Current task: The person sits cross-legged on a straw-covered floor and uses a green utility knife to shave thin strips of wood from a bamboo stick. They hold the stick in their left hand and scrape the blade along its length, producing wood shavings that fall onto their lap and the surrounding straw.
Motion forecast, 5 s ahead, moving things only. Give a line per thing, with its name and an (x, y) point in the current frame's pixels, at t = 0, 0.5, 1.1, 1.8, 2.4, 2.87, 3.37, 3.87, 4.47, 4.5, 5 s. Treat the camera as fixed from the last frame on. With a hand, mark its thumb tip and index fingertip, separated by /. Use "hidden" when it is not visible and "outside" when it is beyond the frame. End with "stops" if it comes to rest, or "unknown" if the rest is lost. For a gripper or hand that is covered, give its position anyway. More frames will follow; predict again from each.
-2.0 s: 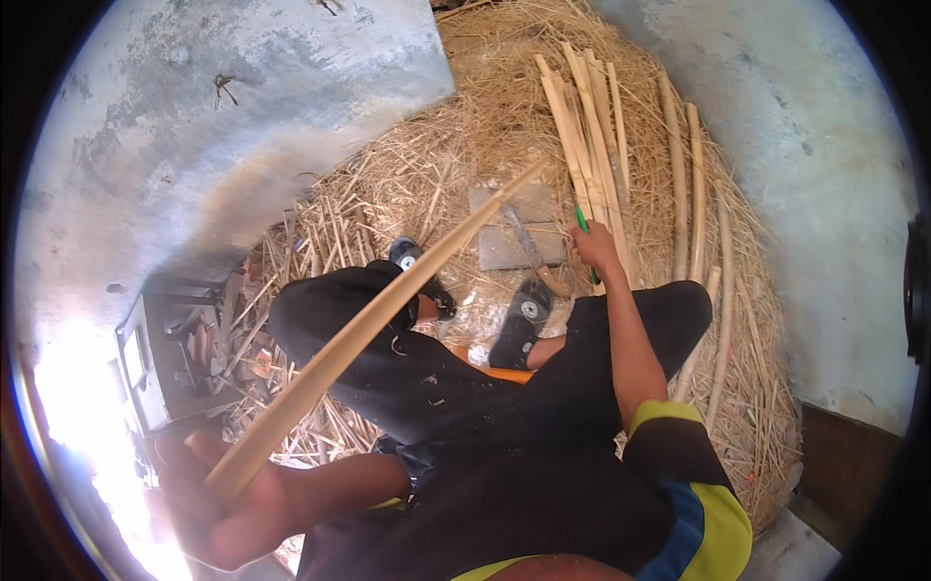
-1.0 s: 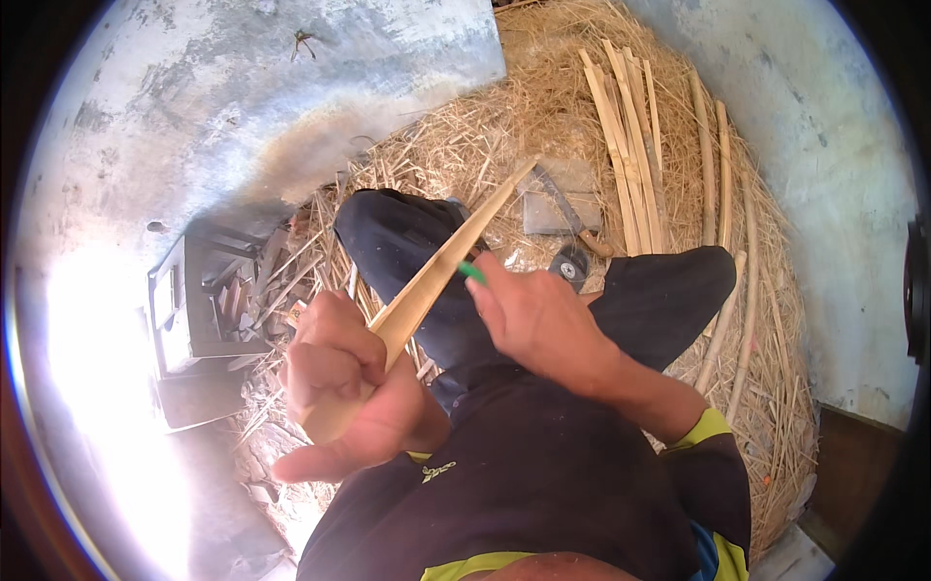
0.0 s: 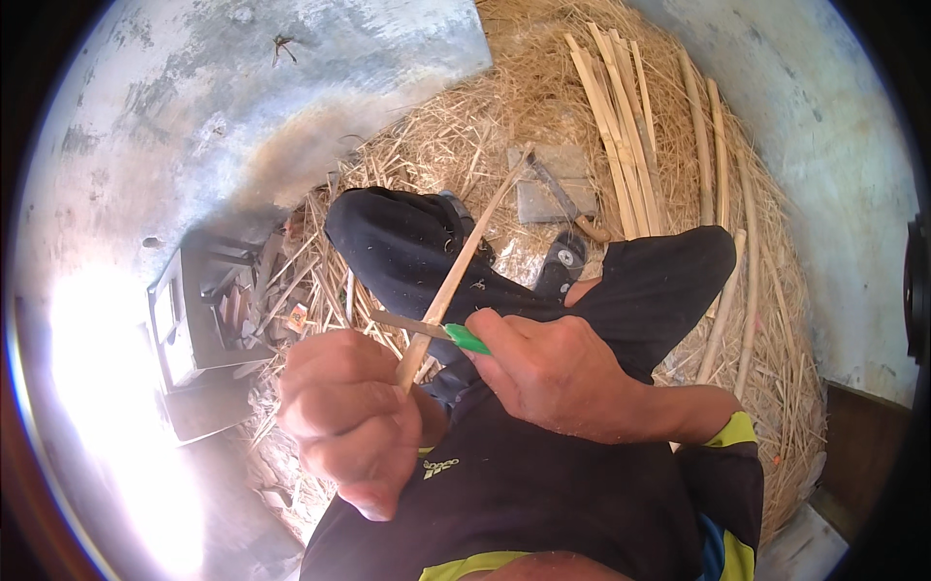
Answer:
long bamboo strip: (452, 283) (466, 267) (464, 273) (471, 260) (468, 242) (466, 259) (471, 261) (463, 248) (466, 236) stops
green utility knife: (454, 334) (486, 279) (496, 251) (474, 266) (485, 229) (468, 303) (512, 240) (468, 259) (484, 234) (492, 227) (482, 235)
left hand: (356, 494)/(389, 416) (342, 488)/(389, 409) (335, 485)/(386, 409) (337, 471)/(384, 397) (362, 381)/(406, 321) (308, 546)/(394, 466) (287, 498)/(380, 462) (261, 460)/(338, 447) (252, 461)/(334, 445) (252, 461)/(334, 446) (259, 461)/(343, 445)
right hand: (484, 356)/(492, 343) (488, 321)/(507, 315) (502, 282)/(522, 279) (493, 279)/(506, 271) (494, 244)/(507, 231) (477, 324)/(497, 316) (509, 266)/(528, 260) (474, 286)/(496, 278) (488, 257)/(504, 250) (488, 255)/(504, 249) (484, 252)/(501, 242)

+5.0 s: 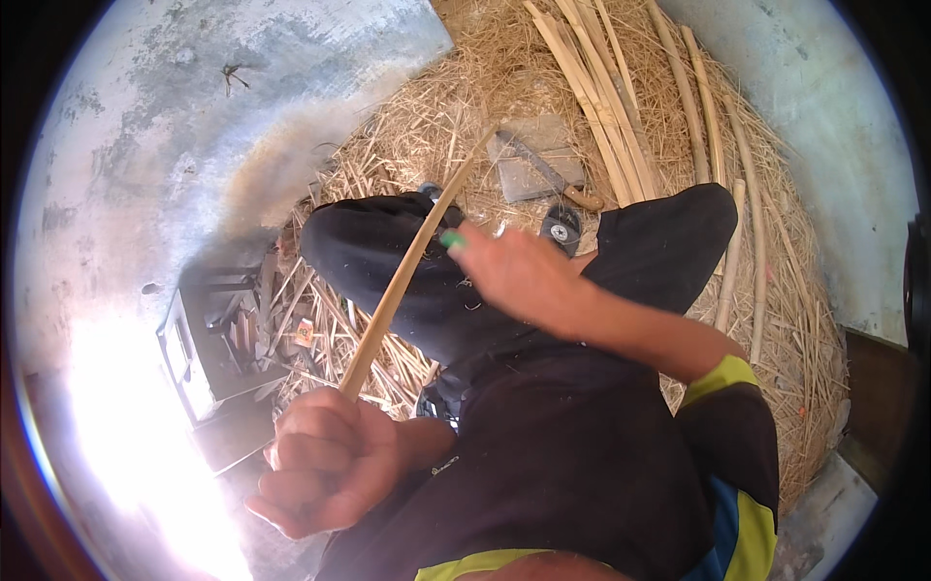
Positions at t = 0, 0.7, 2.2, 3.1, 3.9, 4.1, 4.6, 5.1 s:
long bamboo strip: (412, 259) (417, 265) (371, 304) (376, 300) (363, 334) (367, 329) (372, 321) (373, 319)
green utility knife: (449, 238) (450, 217) (431, 303) (398, 339) (435, 309) (419, 372) (434, 286) (410, 316)
left hand: (255, 509)/(328, 483) (262, 507)/(337, 485) (259, 503)/(329, 483) (253, 492)/(323, 474) (259, 496)/(320, 472) (254, 492)/(314, 472) (255, 489)/(320, 470) (272, 487)/(330, 463)
right hand: (454, 256)/(471, 242) (471, 231)/(481, 219) (447, 342)/(424, 312) (447, 348)/(459, 343) (466, 338)/(484, 321) (453, 369)/(471, 350) (453, 317)/(475, 301) (443, 339)/(465, 324)

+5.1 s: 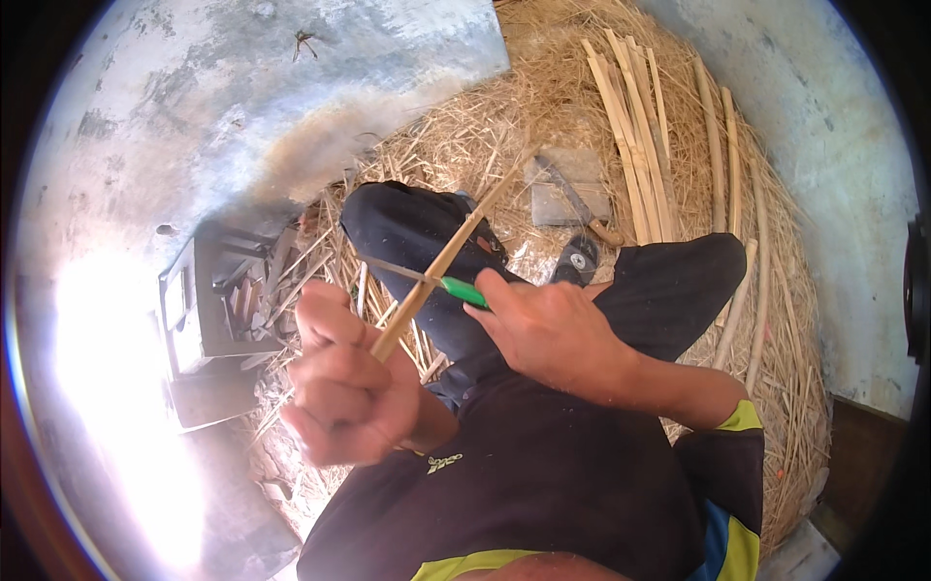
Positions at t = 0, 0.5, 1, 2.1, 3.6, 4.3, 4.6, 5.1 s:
long bamboo strip: (444, 261) (439, 278) (456, 249) (484, 250) (433, 246) (455, 243) (445, 237) (443, 228)
green utility knife: (452, 286) (463, 267) (480, 295) (544, 232) (468, 224) (522, 211) (514, 211) (560, 173)
left hand: (294, 407)/(354, 402) (294, 393)/(356, 385) (319, 399)/(375, 390) (307, 404)/(362, 404) (240, 378)/(301, 392) (260, 415)/(331, 411) (258, 414)/(315, 413) (256, 413)/(320, 416)
right hand: (479, 315)/(503, 303) (489, 294)/(504, 279) (502, 312)/(518, 293) (558, 264)/(569, 255) (487, 241)/(497, 227) (522, 227)/(536, 221) (518, 227)/(529, 220) (561, 189)/(570, 190)

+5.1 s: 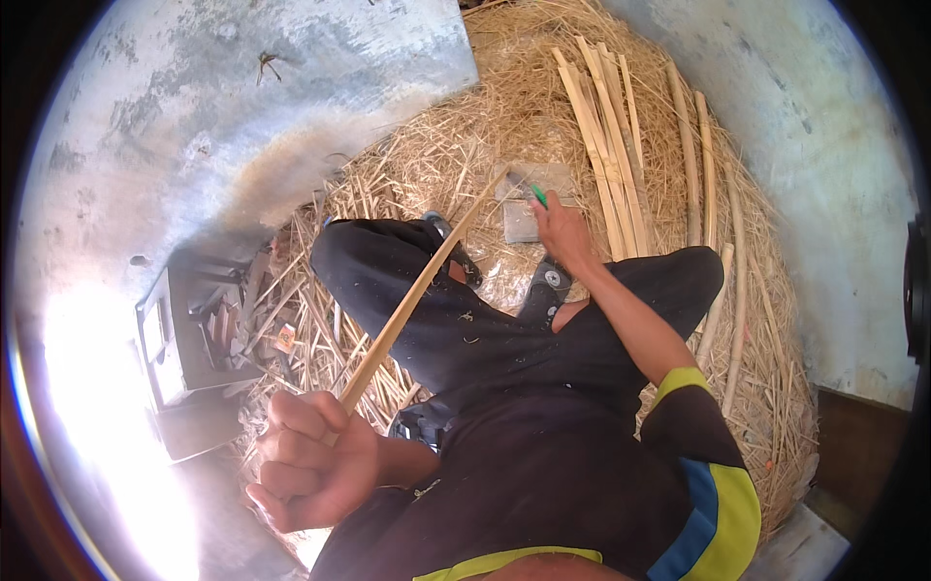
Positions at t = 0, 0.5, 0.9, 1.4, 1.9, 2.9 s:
long bamboo strip: (420, 285) (434, 278) (419, 271) (409, 260) (410, 264) (394, 354)
green utility knife: (537, 193) (523, 200) (513, 205) (499, 197) (477, 225) (563, 256)
left hand: (254, 488)/(313, 479) (250, 486)/(328, 479) (235, 478)/(303, 473) (223, 443)/(272, 458) (219, 465)/(284, 477) (259, 467)/(316, 458)
right hand: (538, 210)/(548, 210) (561, 209)/(568, 207) (514, 215)/(523, 211) (502, 203)/(511, 197) (480, 245)/(487, 233) (552, 285)/(555, 281)

